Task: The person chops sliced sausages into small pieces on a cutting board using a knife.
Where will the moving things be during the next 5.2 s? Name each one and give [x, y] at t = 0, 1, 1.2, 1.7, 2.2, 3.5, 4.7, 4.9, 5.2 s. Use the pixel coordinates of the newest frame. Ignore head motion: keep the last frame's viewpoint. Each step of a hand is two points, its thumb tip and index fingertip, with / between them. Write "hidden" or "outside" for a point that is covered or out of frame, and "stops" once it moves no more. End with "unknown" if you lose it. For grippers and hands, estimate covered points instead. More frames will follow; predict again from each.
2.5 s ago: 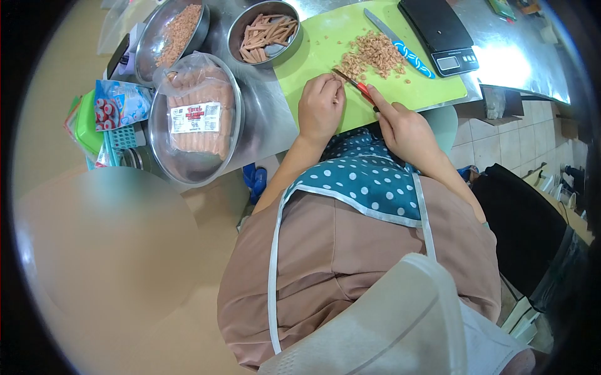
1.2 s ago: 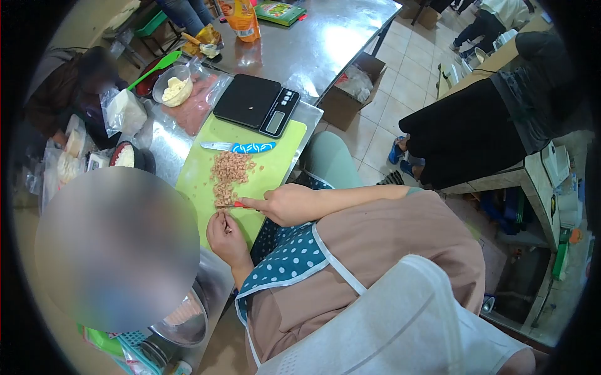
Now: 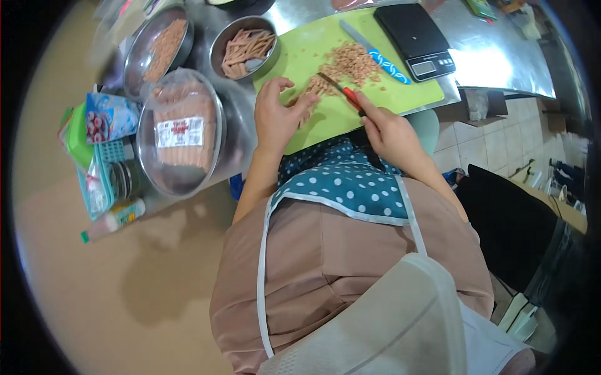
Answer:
red-handled knife: [345, 92] [333, 97] [333, 98] [345, 103] [339, 100] [340, 104] [355, 104] [355, 102] [358, 97]
bunch of sausage strips: [302, 101] [308, 93] [308, 94] [310, 90] [308, 92] [314, 94] stops
left hand: [314, 99]/[291, 87] [317, 99]/[313, 92] [316, 97]/[313, 94] [316, 97]/[314, 90] [317, 100]/[316, 95] stops
right hand: [366, 122]/[358, 90] [356, 126]/[344, 97] [357, 128]/[342, 98] [368, 132]/[358, 101] [361, 129]/[351, 100] [363, 137]/[351, 106] [373, 137]/[363, 105] [372, 135]/[366, 103] [372, 131]/[367, 100]

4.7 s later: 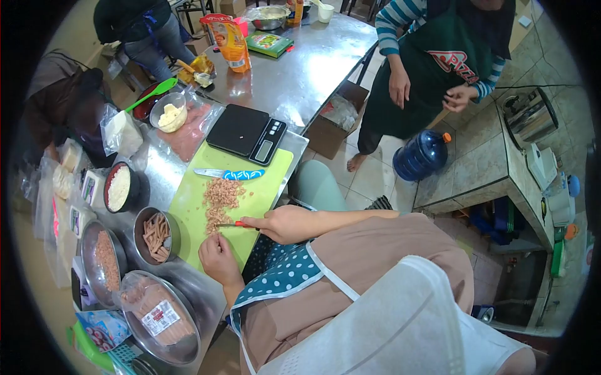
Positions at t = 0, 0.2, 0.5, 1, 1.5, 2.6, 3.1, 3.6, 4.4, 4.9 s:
red-handled knife: [237, 224] [234, 223] [233, 219] [235, 226] [231, 233] [226, 231] [237, 231] [228, 237] [236, 211] [239, 238]
bunch of sausage strips: [213, 233] [213, 233] [213, 233] [212, 233] [212, 235] [212, 237] [213, 238] [212, 242] [204, 238] [204, 241]
left hand: [219, 236]/[216, 237] [219, 237]/[217, 237] [218, 237]/[218, 238] [219, 238]/[217, 238] [219, 237]/[216, 240] [223, 242]/[213, 239] [221, 242]/[212, 238] [219, 243]/[213, 241] [216, 238]/[208, 231] [210, 232]/[204, 233]
right hand: [267, 232]/[241, 220] [264, 233]/[240, 218] [260, 231]/[239, 216] [263, 234]/[240, 221] [259, 240]/[237, 228] [254, 238]/[232, 228] [268, 236]/[242, 227] [260, 241]/[232, 234] [267, 206]/[240, 205] [267, 232]/[245, 230]

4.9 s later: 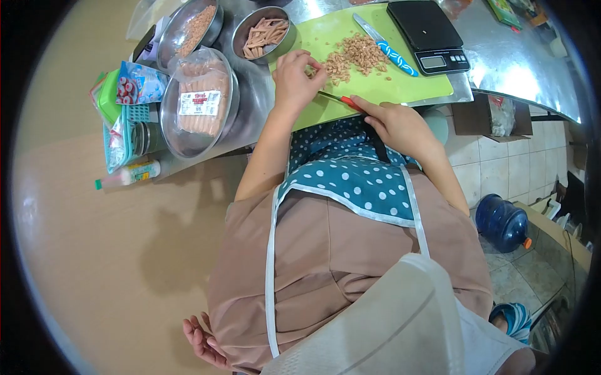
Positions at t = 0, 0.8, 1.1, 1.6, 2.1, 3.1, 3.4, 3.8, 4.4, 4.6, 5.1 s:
red-handled knife: [343, 99] [357, 92] [361, 94] [361, 95] [359, 96] [347, 88] [349, 79] [342, 82] [329, 84] stops
bunch of sausage strips: [306, 74] [296, 83] [296, 83] [296, 83] [296, 83] [294, 88] [301, 83] [311, 76] stops
left hand: [320, 71]/[314, 67] [338, 94]/[332, 92] [335, 96]/[330, 93] [333, 97]/[327, 95] [331, 96]/[328, 95] [294, 119]/[292, 103] [318, 101]/[298, 72] [318, 85]/[311, 71] [315, 82]/[312, 76] [315, 83]/[313, 77] [314, 84]/[311, 84]
right hand: [370, 121]/[354, 99] [385, 116]/[366, 92] [390, 118]/[371, 94] [393, 118]/[373, 92] [390, 119]/[371, 94] [375, 110]/[360, 87] [374, 106]/[362, 79] [365, 107]/[354, 81] [349, 111]/[340, 83] [353, 119]/[339, 88] [352, 117]/[336, 88]

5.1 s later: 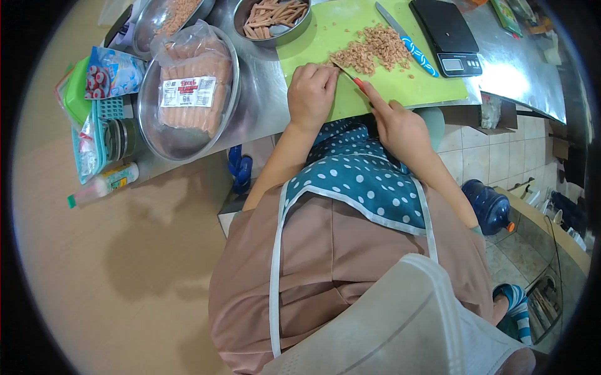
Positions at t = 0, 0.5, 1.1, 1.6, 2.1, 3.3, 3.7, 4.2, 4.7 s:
red-handled knife: [355, 81] [360, 86] [368, 90] [343, 74] [353, 79] [364, 89] [352, 87] [362, 92] [362, 97]
left hand: [336, 75]/[332, 74] [334, 77]/[330, 78] [332, 78]/[328, 80] [333, 79]/[329, 81] [331, 82]/[329, 79] [332, 81]/[327, 82] [330, 82]/[327, 80] stops
right hand: [377, 114]/[364, 82] [382, 119]/[368, 87] [389, 122]/[379, 90] [365, 105]/[353, 74] [378, 114]/[367, 82] [384, 121]/[376, 88] [365, 110]/[352, 79] [379, 121]/[370, 88] [383, 131]/[375, 100]

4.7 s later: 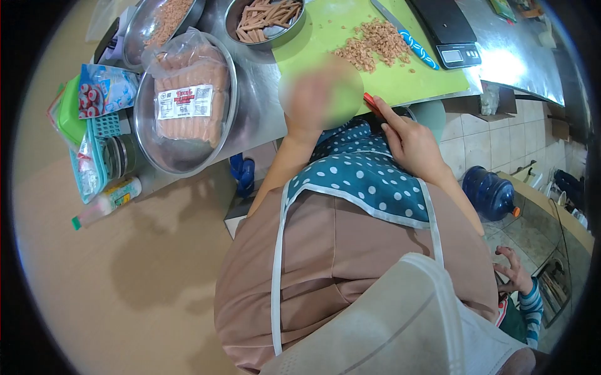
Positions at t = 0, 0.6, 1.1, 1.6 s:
red-handled knife: [364, 96] [349, 84] [354, 83] [343, 82]
right hand: [388, 129]/[378, 98] [375, 116]/[362, 86] [382, 117]/[370, 85] [370, 113]/[356, 83]

